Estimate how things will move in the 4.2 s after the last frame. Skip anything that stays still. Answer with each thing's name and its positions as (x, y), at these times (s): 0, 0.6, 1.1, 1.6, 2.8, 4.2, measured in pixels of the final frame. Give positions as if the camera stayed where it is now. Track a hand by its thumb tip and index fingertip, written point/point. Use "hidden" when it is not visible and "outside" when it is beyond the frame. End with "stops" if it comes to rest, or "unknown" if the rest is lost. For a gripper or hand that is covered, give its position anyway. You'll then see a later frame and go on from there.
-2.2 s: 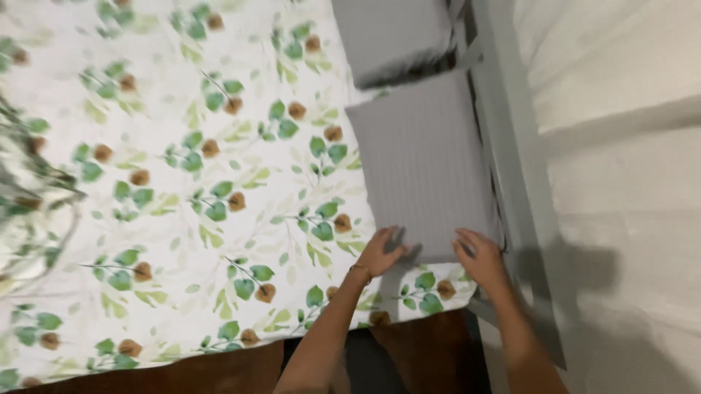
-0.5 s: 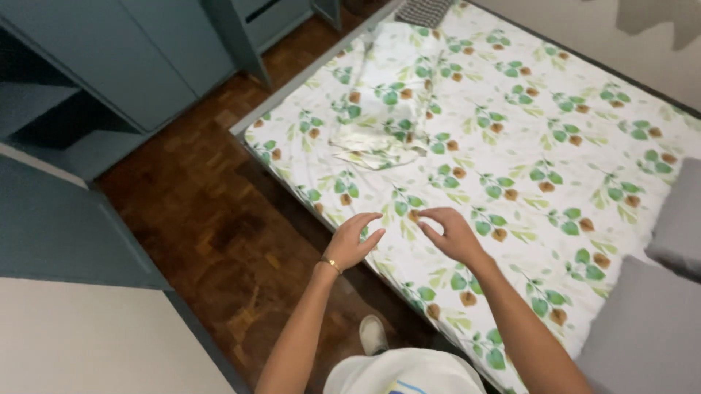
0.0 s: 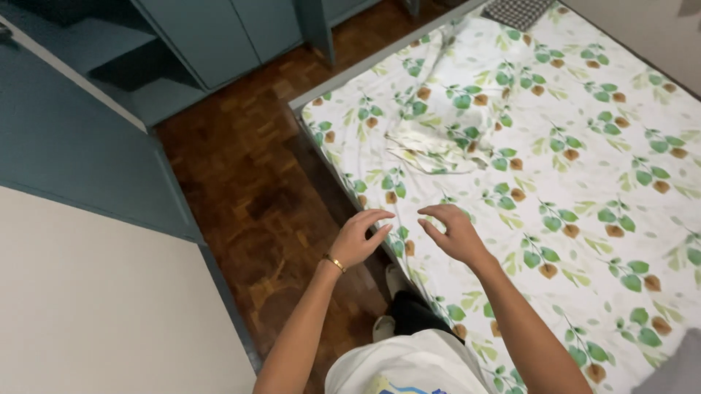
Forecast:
left hand: (390, 228)/(395, 217) (385, 147)/(391, 138) (389, 107)/(388, 108) (383, 92)/(384, 91) (391, 85)/(394, 87) (408, 111)/(408, 113)
right hand: (423, 224)/(419, 214) (406, 149)/(404, 142) (407, 122)/(406, 116) (388, 99)/(390, 95) (387, 98)/(390, 94) (411, 117)/(414, 119)

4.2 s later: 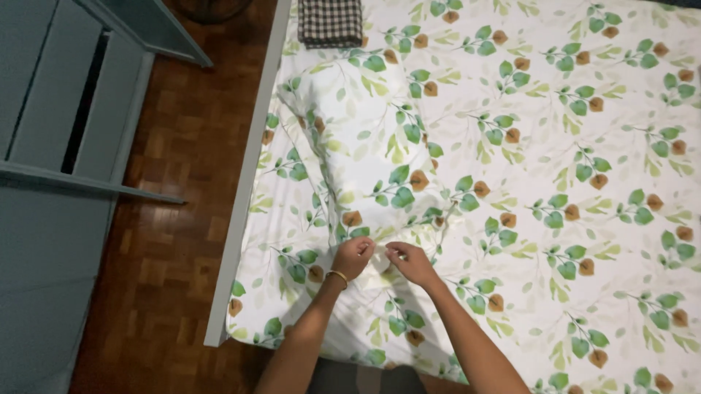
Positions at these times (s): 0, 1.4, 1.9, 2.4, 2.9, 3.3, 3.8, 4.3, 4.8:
white leaf-print pillow: (370, 142) (373, 157) (376, 189) (370, 185) (365, 172) (372, 164) (375, 171) (399, 199) (434, 230)
left hand: (374, 248)/(373, 245) (348, 240)/(349, 242) (353, 276)/(350, 279) (348, 272)/(345, 274) (344, 236)/(333, 235) (351, 237)/(338, 234) (364, 242)/(341, 230) (381, 266)/(354, 243) (414, 291)/(408, 262)
right hand: (388, 256)/(387, 248) (397, 230)/(397, 237) (402, 274)/(408, 280) (407, 267)/(411, 271) (417, 221)/(423, 219) (418, 215)/(437, 216) (422, 220)/(440, 225) (454, 262)/(459, 268) (487, 271)/(474, 281)

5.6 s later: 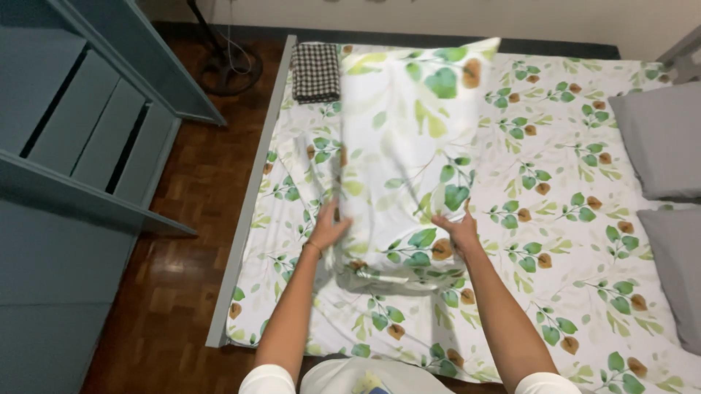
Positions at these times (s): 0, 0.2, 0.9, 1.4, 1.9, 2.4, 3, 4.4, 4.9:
white leaf-print pillow: (407, 166) (394, 177) (386, 195) (384, 200) (379, 213) (380, 220) (372, 214) (379, 211) (378, 211)
left hand: (349, 219)/(339, 198) (334, 167)/(323, 158) (347, 181)/(321, 160) (356, 195)/(332, 170) (345, 198)/(329, 179) (328, 180)/(326, 178) (294, 177)/(292, 182) (324, 202)/(317, 202) (323, 205)/(316, 205)
right hand: (430, 219)/(447, 202) (426, 230)/(440, 210) (421, 207)/(451, 185) (426, 166)/(459, 138) (420, 188)/(445, 169) (444, 181)/(453, 167) (452, 190)/(457, 181) (443, 203)/(448, 194) (445, 206)/(442, 201)

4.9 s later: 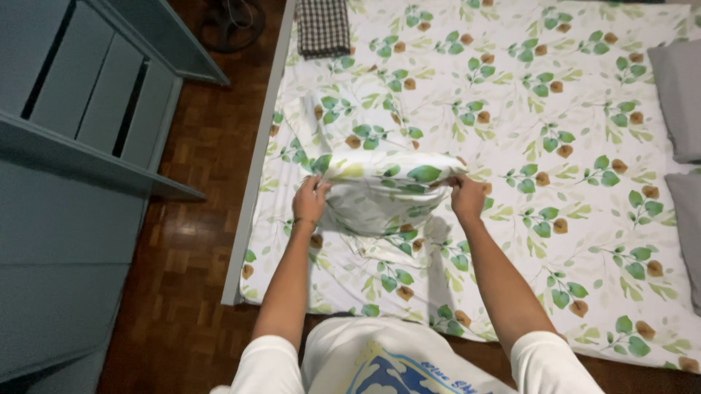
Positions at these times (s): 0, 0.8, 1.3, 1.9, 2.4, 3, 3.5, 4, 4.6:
white leaf-print pillow: (386, 192) (382, 191) (371, 176) (369, 173) (381, 141) (392, 121) (382, 158) (380, 198) (377, 200)
left hand: (329, 185)/(321, 186) (346, 192)/(324, 167) (313, 156)/(300, 149) (301, 145)/(285, 143) (303, 137)/(290, 134) (283, 131)/(281, 130) (316, 143)/(302, 137) (342, 192)/(325, 175) (305, 201)/(307, 186)
right hand: (455, 185)/(452, 180) (419, 179)/(437, 155) (437, 183)/(440, 172) (448, 185)/(448, 178) (453, 193)/(453, 193) (456, 197)/(458, 201) (443, 165)/(451, 154) (413, 200)/(436, 165) (415, 204)/(434, 175)

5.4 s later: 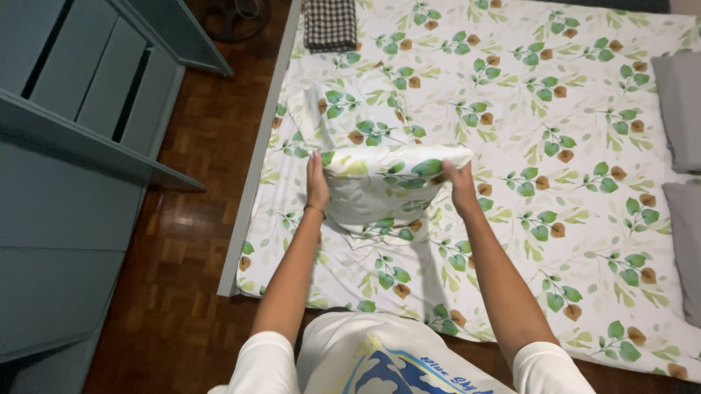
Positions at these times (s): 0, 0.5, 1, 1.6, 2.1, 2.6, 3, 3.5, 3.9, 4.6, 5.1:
white leaf-print pillow: (386, 186) (393, 194) (390, 189) (407, 197) (428, 189) (425, 197) (440, 193) (500, 188) (507, 162) (491, 152) (491, 153)
left hand: (321, 149)/(319, 151) (367, 189)/(366, 162) (363, 190)/(357, 165) (335, 126)/(340, 115) (389, 185)/(375, 174) (387, 190)/(379, 188) (415, 178)/(401, 181) (481, 178)/(452, 177) (474, 163)/(462, 160) (457, 200)/(446, 197) (443, 209)/(435, 211)
right hand: (442, 164)/(458, 148) (444, 152)/(453, 149) (430, 176)/(464, 136) (442, 191)/(461, 174) (469, 174)/(488, 170) (472, 209)/(494, 201) (481, 226)/(495, 234) (526, 220)/(546, 222) (541, 191)/(550, 191) (528, 224)/(529, 226) (527, 226)/(527, 231)

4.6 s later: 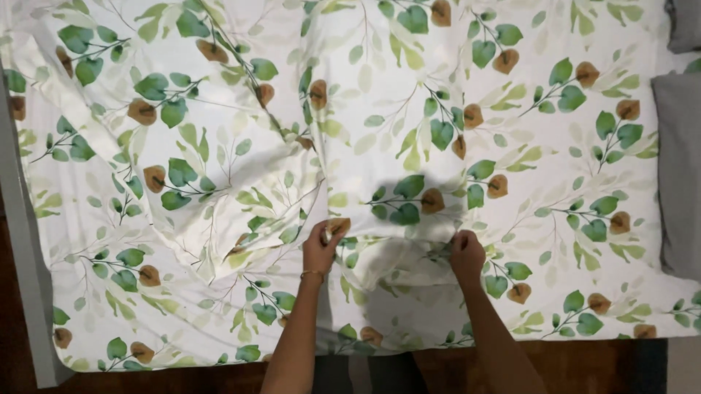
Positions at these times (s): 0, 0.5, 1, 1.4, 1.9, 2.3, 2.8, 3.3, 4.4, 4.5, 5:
white leaf-print pillow: (392, 126) (392, 129) (393, 131) (391, 126) (401, 109) (388, 150) (390, 154) (387, 159) (390, 134) (387, 124) (390, 82)
left hand: (343, 234)/(329, 225) (330, 241)/(321, 244) (338, 222)/(330, 224) (356, 210)/(338, 201) (348, 219)/(324, 194) (354, 248)/(335, 236) (331, 245)/(327, 248) (323, 247)/(318, 253) (360, 212)/(333, 199) (353, 197)/(326, 182) (321, 140)/(291, 109)
right hand: (458, 236)/(460, 236) (455, 247)/(456, 252) (442, 206)/(450, 207) (417, 197)/(437, 190) (439, 208)/(459, 187) (421, 236)/(440, 231) (404, 249)/(413, 248) (401, 260)/(408, 259) (401, 202)/(424, 195) (405, 187)/(431, 186) (439, 121)/(480, 96)

